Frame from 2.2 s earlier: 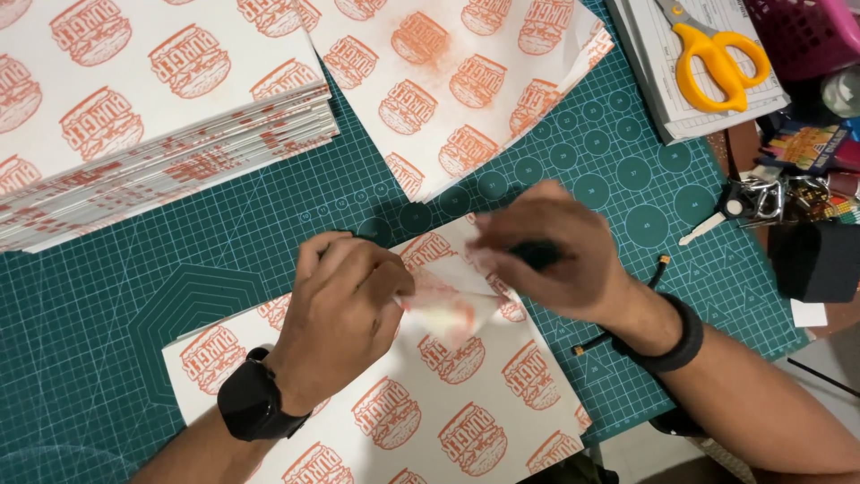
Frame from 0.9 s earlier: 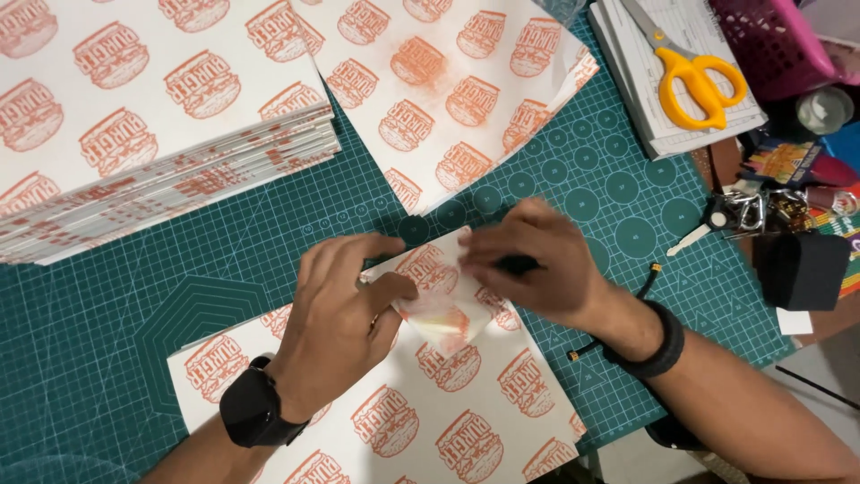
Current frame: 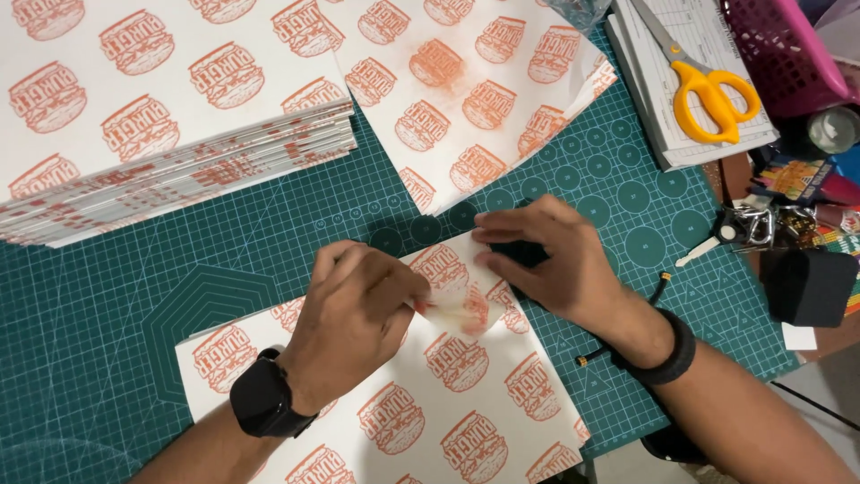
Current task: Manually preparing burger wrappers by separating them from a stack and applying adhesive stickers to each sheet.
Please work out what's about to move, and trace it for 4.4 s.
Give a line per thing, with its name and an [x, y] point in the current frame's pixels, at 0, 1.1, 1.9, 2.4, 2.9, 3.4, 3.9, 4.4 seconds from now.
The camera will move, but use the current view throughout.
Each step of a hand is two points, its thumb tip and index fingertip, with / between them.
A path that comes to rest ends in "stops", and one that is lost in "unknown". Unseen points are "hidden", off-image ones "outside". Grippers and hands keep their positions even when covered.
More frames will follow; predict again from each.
batch of burger-print wrapper sheets: [400, 386] [395, 388] [391, 388] [387, 388] stops
left hand: [391, 294]/[417, 287] [398, 291]/[413, 293] [395, 294]/[414, 296] [399, 292]/[415, 302] [401, 283]/[413, 292] [401, 286]/[414, 296] [401, 291]/[413, 301] [390, 290]/[408, 306]
right hand: [481, 263]/[481, 220] [484, 262]/[480, 224] [482, 266]/[477, 242] [477, 261]/[472, 235] [480, 259]/[477, 237] [482, 273]/[487, 259] [474, 274]/[478, 254] [477, 269]/[476, 244]

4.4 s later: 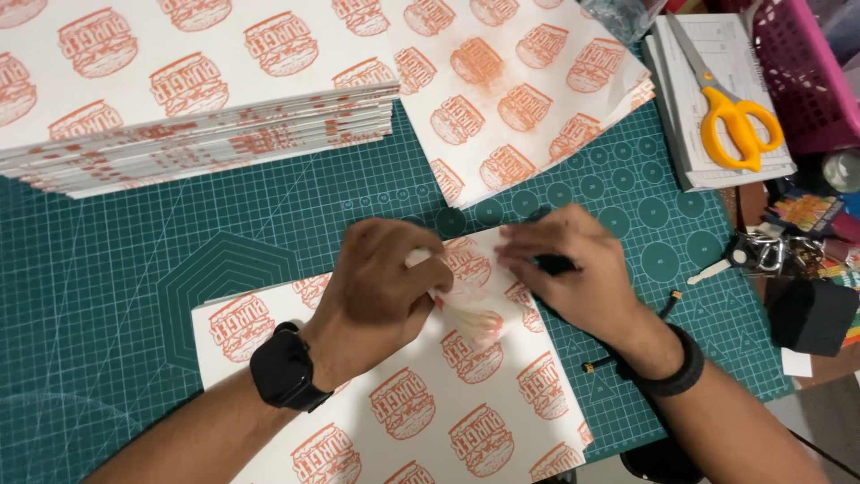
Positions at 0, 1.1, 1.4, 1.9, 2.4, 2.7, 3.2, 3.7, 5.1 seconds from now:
right hand: [505, 264]/[509, 239] [508, 260]/[506, 235] [518, 258]/[519, 226] [521, 258]/[533, 225] [508, 265]/[526, 231] [500, 260]/[505, 218] [498, 260]/[504, 228] [503, 260]/[506, 227] [505, 258]/[506, 232]

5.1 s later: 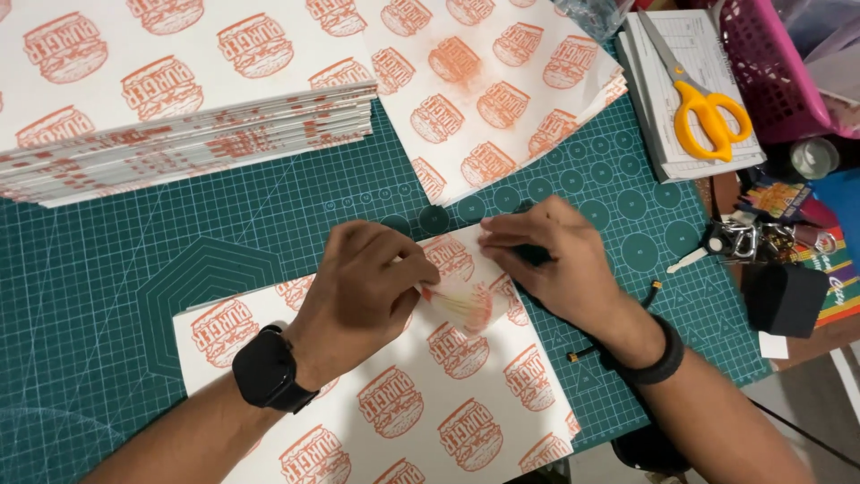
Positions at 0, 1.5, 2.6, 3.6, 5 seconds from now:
batch of burger-print wrapper sheets: [390, 372] [388, 375] [387, 369] [351, 433] outside
left hand: [410, 278]/[427, 284] [411, 276]/[427, 275] [418, 281]/[430, 272] outside outside
right hand: [488, 254]/[488, 228] [495, 257]/[492, 214] [491, 351]/[489, 248] [581, 259]/[640, 202] [502, 229]/[494, 214]

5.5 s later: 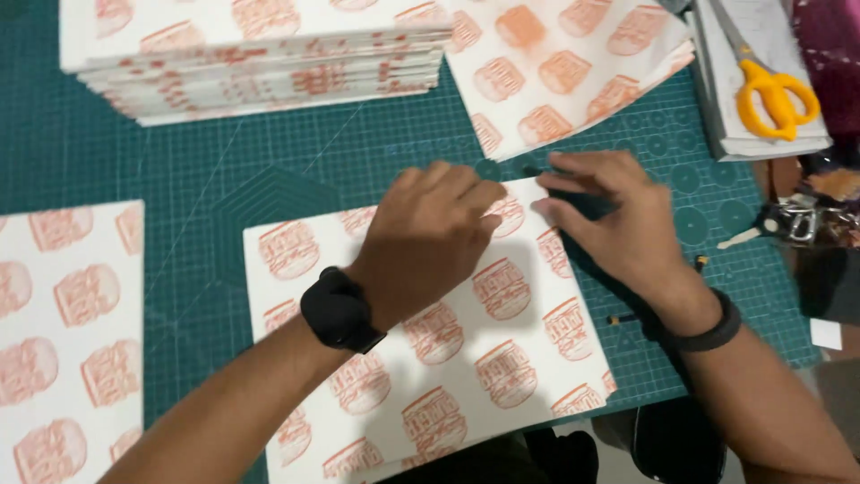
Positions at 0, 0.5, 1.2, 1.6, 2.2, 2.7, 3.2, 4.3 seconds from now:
batch of burger-print wrapper sheets: [427, 333] [427, 333] [429, 311] [432, 312] [425, 314] [425, 309] [427, 315] [425, 318]
left hand: [489, 212]/[491, 204] [486, 212]/[484, 174] [469, 210]/[475, 215] [476, 211]/[481, 216] [475, 209]/[485, 204] [465, 209]/[493, 197] [468, 222]/[492, 201] [455, 217]/[479, 221]
right hand: [542, 205]/[554, 161] [538, 211]/[541, 178] [560, 192]/[567, 160] [543, 203]/[546, 183] [549, 199]/[559, 158] [547, 204]/[557, 160] stops

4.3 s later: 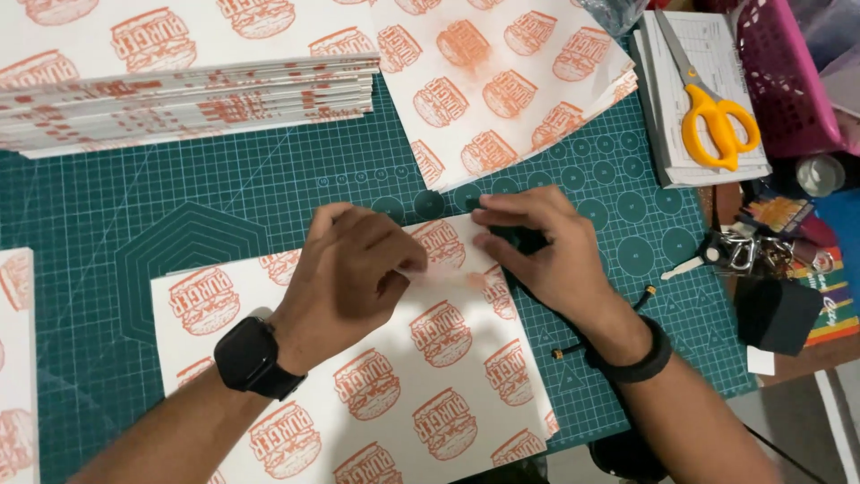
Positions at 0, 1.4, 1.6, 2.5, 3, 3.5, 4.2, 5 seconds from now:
left hand: [388, 262]/[411, 269] [392, 264]/[409, 266] [399, 259]/[419, 256] stops
right hand: [484, 240]/[487, 203] [478, 259]/[488, 217] [487, 241]/[494, 199] [495, 242]/[497, 213] [490, 245]/[492, 219] [477, 249]/[480, 228] [485, 244]/[488, 212] [485, 245]/[484, 211]

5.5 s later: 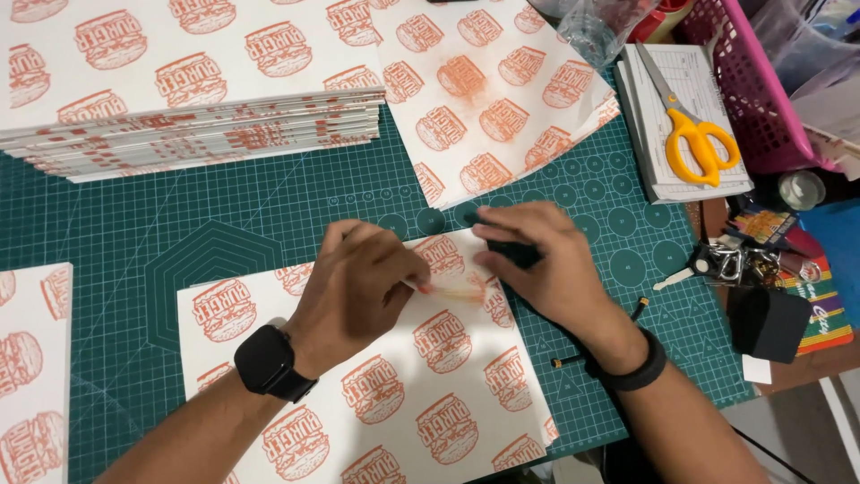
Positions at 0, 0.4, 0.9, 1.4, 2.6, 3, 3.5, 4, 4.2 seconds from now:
right hand: [484, 253]/[484, 216] [492, 252]/[495, 206] [491, 256]/[497, 210] [491, 258]/[493, 232] [487, 252]/[493, 219] [474, 259]/[471, 223] [477, 255]/[474, 224] [494, 249]/[501, 217] [497, 230]/[504, 207]

